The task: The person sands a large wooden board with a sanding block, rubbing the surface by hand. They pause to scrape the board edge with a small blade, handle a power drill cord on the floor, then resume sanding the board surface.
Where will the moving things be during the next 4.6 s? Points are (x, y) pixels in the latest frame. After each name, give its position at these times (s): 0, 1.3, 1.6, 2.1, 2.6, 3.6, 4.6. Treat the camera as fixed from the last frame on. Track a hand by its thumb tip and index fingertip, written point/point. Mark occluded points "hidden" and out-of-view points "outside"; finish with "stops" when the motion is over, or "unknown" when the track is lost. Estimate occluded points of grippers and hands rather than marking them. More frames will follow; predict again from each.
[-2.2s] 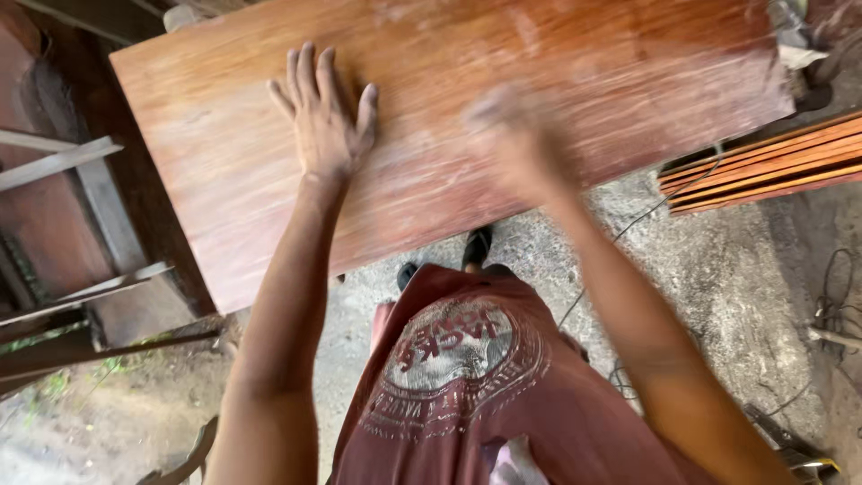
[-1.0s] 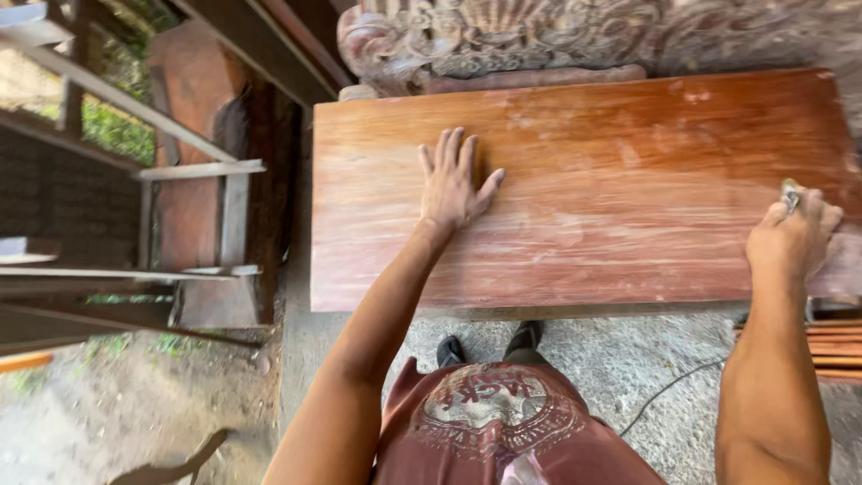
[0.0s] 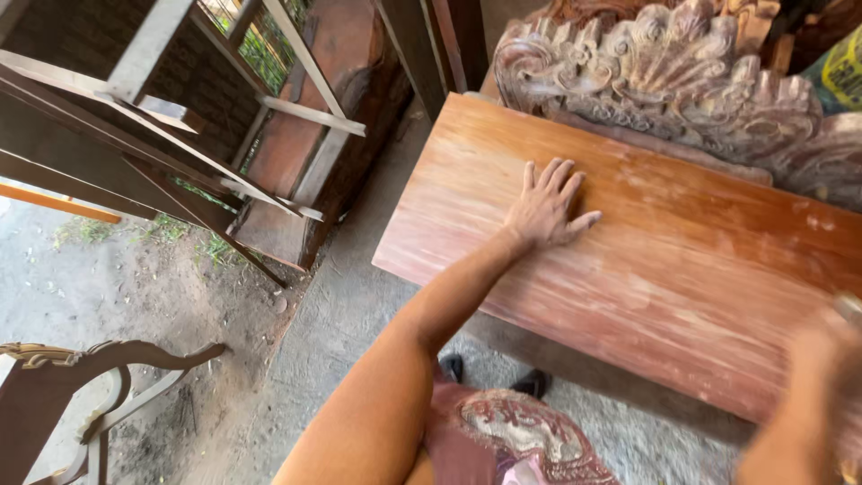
sanding block with dark sandpaper: hidden (727, 287) (648, 237) (626, 221) (626, 223) (662, 334) outside
left hand: (596, 216)/(576, 171) (606, 203)/(582, 168) (604, 208)/(582, 167) (608, 204)/(584, 163) (597, 209)/(578, 171) (587, 203)/(570, 165) (653, 212)/(628, 161)

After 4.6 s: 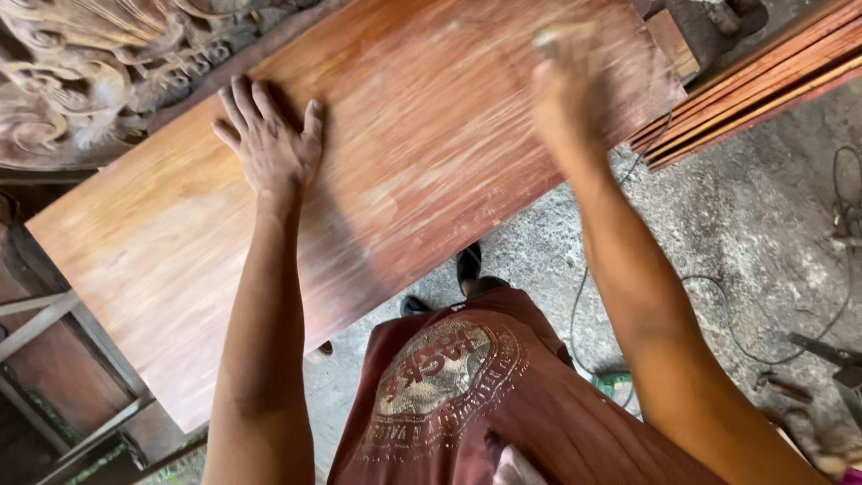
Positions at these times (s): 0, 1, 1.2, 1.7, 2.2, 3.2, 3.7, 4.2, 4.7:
sanding block with dark sandpaper: (559, 40) (609, 41) (561, 68) (679, 90) (664, 60) (349, 80) (320, 78) (311, 57) outside
left hand: (317, 99)/(251, 79) (316, 103)/(248, 79) (314, 101)/(246, 77) (310, 101)/(243, 75) (312, 99)/(246, 76) (300, 103)/(249, 82) stops
right hand: (562, 48)/(578, 20) (586, 53)/(595, 58) (586, 67)/(588, 69) (614, 105)/(628, 79) (633, 92)/(641, 65) (372, 101)/(371, 68) (347, 98)/(337, 71) (335, 57)/(324, 31) outside

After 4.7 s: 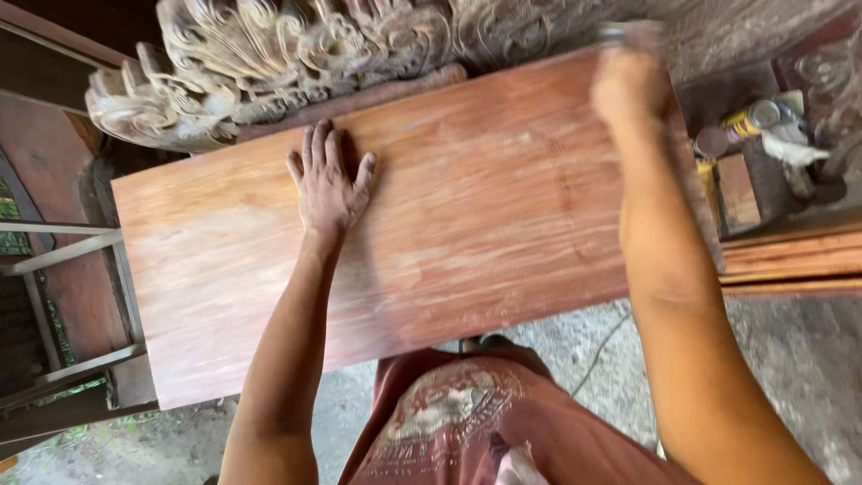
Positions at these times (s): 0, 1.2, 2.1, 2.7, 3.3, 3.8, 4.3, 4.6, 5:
large reddish wooden board: (411, 222) (411, 222) (382, 221) (387, 224) (389, 216) (386, 216) (404, 216) (412, 220) (423, 213)
sanding block with dark sandpaper: (628, 36) (557, 308) (557, 78) (583, 50) (582, 48) (591, 89) (457, 140) (413, 143) (198, 234)
left hand: (372, 155)/(334, 128) (555, 299)/(572, 286) (591, 87)/(597, 53) (596, 75)/(599, 46) (601, 66)/(599, 44) (606, 97)/(616, 62) (482, 179)/(491, 129) (430, 161)/(419, 117) (271, 199)/(241, 169)
right hand: (597, 49)/(605, 59) (600, 281)/(600, 281) (618, 184)/(630, 191) (613, 186)/(627, 190) (613, 183)/(627, 190) (615, 180)/(627, 188) (630, 172)/(631, 180) (611, 168)/(622, 132) (414, 127)/(409, 95)

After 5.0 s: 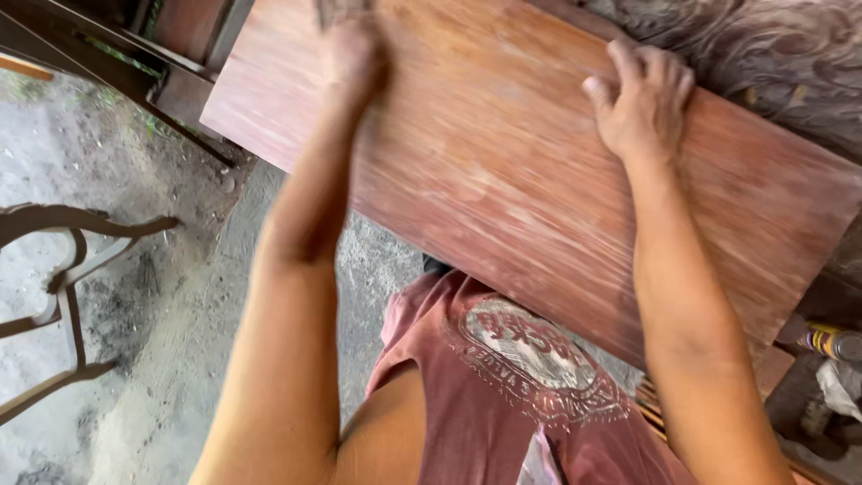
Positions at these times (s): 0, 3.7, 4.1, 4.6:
large reddish wooden board: (519, 168) (502, 154) stops
right hand: (594, 86)/(618, 54) (656, 91)/(654, 80) (655, 93)/(650, 80) (659, 98)/(657, 85)

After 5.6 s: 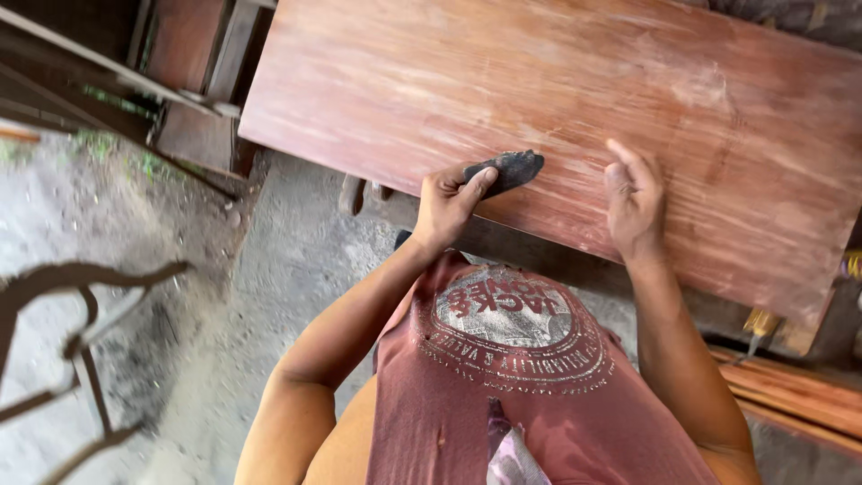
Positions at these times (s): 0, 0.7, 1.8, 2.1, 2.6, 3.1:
sanding block with dark sandpaper: (504, 172) (623, 49) outside (639, 6) (518, 3) outside
left hand: (490, 173)/(494, 175) outside outside outside outside outside
right hand: (604, 167)/(604, 146) (597, 54)/(604, 43) outside (606, 17)/(616, 3) outside outside

